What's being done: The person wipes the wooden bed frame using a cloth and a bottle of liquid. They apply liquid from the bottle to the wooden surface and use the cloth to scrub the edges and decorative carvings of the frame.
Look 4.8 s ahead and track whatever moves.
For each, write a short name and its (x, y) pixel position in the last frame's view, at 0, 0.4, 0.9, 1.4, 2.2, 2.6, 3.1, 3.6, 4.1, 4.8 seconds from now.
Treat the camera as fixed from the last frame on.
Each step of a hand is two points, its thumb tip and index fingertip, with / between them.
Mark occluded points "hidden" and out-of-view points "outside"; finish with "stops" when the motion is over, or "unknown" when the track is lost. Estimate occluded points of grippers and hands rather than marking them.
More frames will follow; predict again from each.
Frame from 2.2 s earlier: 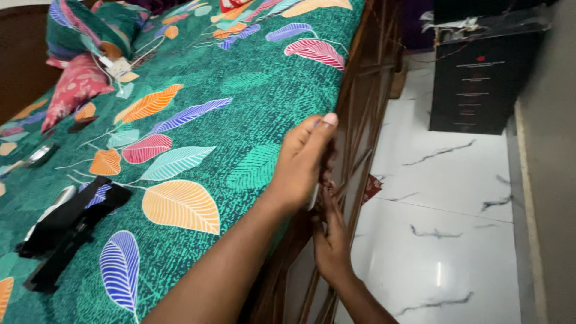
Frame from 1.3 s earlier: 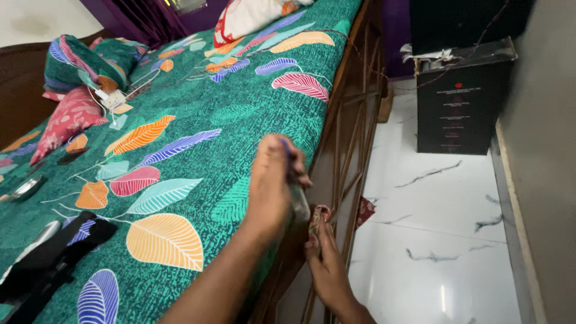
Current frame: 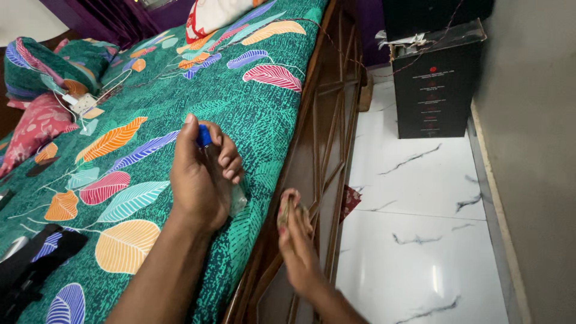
clear spray bottle with blue top: (220, 173) (222, 173) (227, 171) (230, 168) (227, 170) (229, 171) (234, 170) stops
beige and pink floral cloth: (292, 211) (301, 214) (297, 188) (304, 194) (293, 219) (294, 162) (289, 193) (291, 187) (304, 193) (307, 215)
left hand: (187, 118)/(215, 141) (188, 117)/(215, 142) (198, 117)/(223, 141) (201, 112)/(225, 139) (194, 113)/(220, 138) (197, 115)/(225, 141) (206, 115)/(230, 140) stops
right hand: (283, 232)/(292, 199) (293, 230)/(300, 199) (296, 206)/(298, 180) (289, 205)/(304, 181) (275, 243)/(289, 202) (285, 178)/(296, 158) (279, 215)/(287, 184) (282, 203)/(291, 176) (299, 202)/(300, 181) (298, 229)/(301, 200)

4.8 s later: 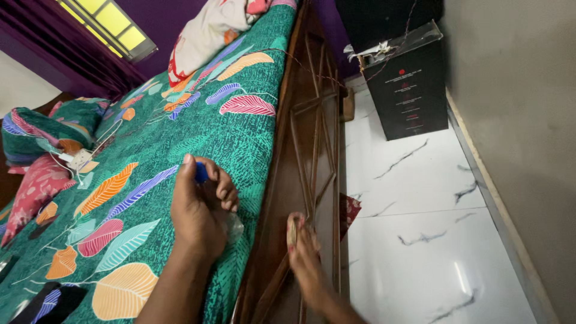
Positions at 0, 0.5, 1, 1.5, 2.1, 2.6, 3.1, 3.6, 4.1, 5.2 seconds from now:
clear spray bottle with blue top: (218, 203) (220, 203) (222, 204) (219, 203) (240, 193) (255, 169) (233, 164) (232, 168) (233, 169) (237, 170)
beige and pink floral cloth: (300, 231) (311, 223) (318, 224) (313, 223) (319, 225) (311, 213) (287, 180) (288, 189) (286, 220) (320, 171)
left hand: (185, 157)/(210, 177) (188, 158)/(213, 177) (191, 159)/(216, 177) (187, 159)/(212, 178) (218, 143)/(235, 163) (237, 121)/(253, 140) (197, 124)/(225, 140) (200, 129)/(225, 144) (204, 130)/(227, 144) (208, 132)/(231, 147)
right hand: (291, 246)/(293, 217) (315, 233)/(314, 217) (319, 236)/(320, 218) (314, 238)/(317, 222) (315, 241)/(313, 237) (310, 230)/(311, 215) (284, 197)/(284, 177) (292, 201)/(287, 192) (287, 203)/(285, 190) (312, 173)/(309, 171)

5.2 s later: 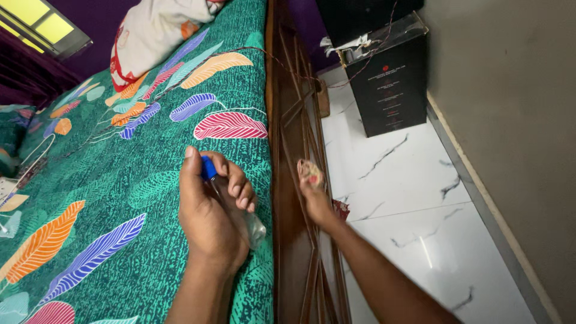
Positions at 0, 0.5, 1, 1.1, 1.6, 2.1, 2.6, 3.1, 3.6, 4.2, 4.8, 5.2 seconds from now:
clear spray bottle with blue top: (233, 202) (237, 204) (241, 201) (243, 200) (245, 193) (254, 184) (258, 119) (256, 134) (267, 131) stops
beige and pink floral cloth: (311, 176) (332, 236) (331, 232) (328, 238) (334, 246) (336, 252) (338, 240) (330, 215) (337, 232) (333, 198) (340, 201) (353, 271)
left hand: (185, 152)/(220, 171) (192, 152)/(226, 172) (198, 148)/(229, 168) (199, 148)/(229, 168) (204, 142)/(234, 162) (207, 136)/(243, 153) (235, 60)/(257, 90) (234, 78)/(255, 105) (247, 78)/(265, 105) (248, 85)/(265, 110) stops
right hand: (303, 179)/(298, 176) (324, 241)/(317, 230) (324, 240)/(316, 237) (325, 245)/(319, 235) (329, 253)/(322, 245) (339, 253)/(330, 253) (340, 248)/(328, 246) (325, 219)/(319, 213) (338, 238)/(334, 228) (331, 205)/(329, 200) (345, 198)/(339, 190) (351, 276)/(350, 266)

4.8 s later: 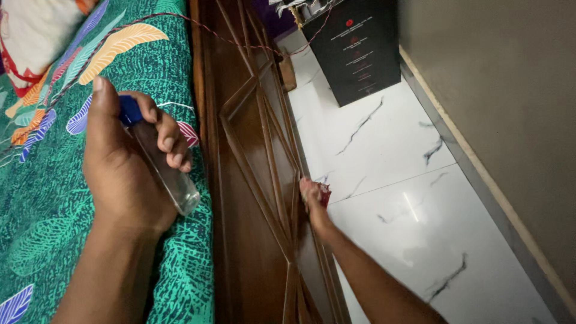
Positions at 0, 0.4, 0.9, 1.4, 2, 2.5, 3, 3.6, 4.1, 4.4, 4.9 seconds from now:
clear spray bottle with blue top: (159, 157) (161, 153) (149, 153) (146, 161) (145, 160) (137, 161) (125, 192) (149, 175) (147, 148) (111, 162) (167, 177)
beige and pink floral cloth: (311, 192) (334, 266) (310, 239) (296, 222) (297, 213) (249, 173) (254, 194) (255, 195) (252, 181) (249, 171) (244, 151)
left hand: (90, 82)/(147, 117) (96, 80)/(150, 114) (80, 69)/(138, 109) (82, 78)/(141, 118) (76, 75)/(136, 116) (65, 81)/(127, 116) (106, 151)/(131, 147) (138, 140)/(159, 154) (138, 147)/(164, 152) (104, 154)/(126, 168) (143, 148)/(180, 188)
right hand: (314, 189)/(308, 179) (332, 273)/(330, 260) (306, 240)/(301, 230) (299, 227)/(293, 217) (299, 221)/(287, 222) (245, 188)/(243, 200) (249, 206)/(240, 207) (244, 197)/(236, 187) (263, 208)/(259, 211) (247, 205)/(246, 201) (259, 150)/(246, 135)

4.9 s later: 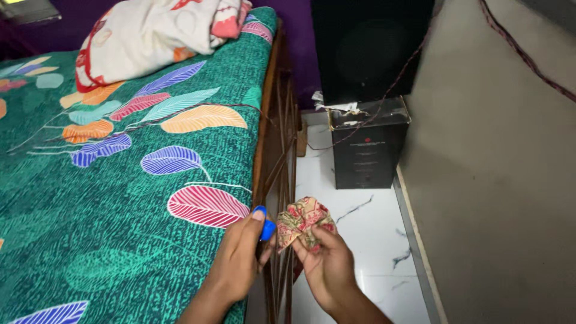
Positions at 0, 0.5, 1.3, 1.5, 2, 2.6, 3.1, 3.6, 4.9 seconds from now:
clear spray bottle with blue top: (265, 236) (319, 238) (291, 229) (279, 237) (258, 230) (255, 228) (253, 229) (244, 218) (263, 176)
beige and pink floral cloth: (304, 224) (340, 238) (344, 231) (328, 229) (273, 215) (267, 177) (274, 177) (271, 191) (273, 209)
left hand: (258, 212)/(268, 245) (324, 245)/(313, 240) (303, 211)/(303, 181) (286, 198)/(293, 188) (243, 182)/(255, 185) (243, 182)/(256, 183) (236, 181)/(251, 187) (224, 172)/(242, 174) (249, 133)/(264, 139)
right hand: (317, 228)/(307, 212) (348, 241)/(332, 226) (361, 231)/(345, 215) (336, 229)/(323, 213) (277, 218)/(262, 211) (267, 181)/(259, 182) (270, 182)/(252, 188) (265, 202)/(250, 213) (275, 223)/(266, 210)

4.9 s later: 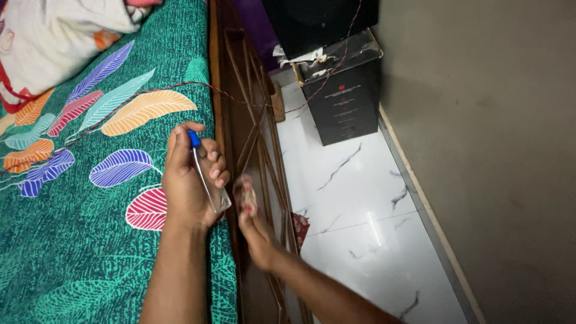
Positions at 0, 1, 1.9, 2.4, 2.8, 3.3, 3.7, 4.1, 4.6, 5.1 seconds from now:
beige and pink floral cloth: (246, 197) (269, 211) (268, 192) (276, 202) (280, 225) (292, 237) (291, 228) (280, 217) (279, 191) (277, 206)
left hand: (175, 128)/(198, 130) (175, 130)/(199, 133) (185, 129)/(208, 132) (183, 132)/(205, 134) (185, 128)/(208, 131) stops
right hand: (249, 212)/(240, 199) (269, 219)/(262, 212) (266, 201)/(263, 191) (272, 215)/(273, 202) (278, 237)/(278, 227) (286, 242)/(287, 235) (281, 238)/(284, 226) (278, 232)/(273, 225) (279, 202)/(281, 184) (277, 202)/(283, 191)

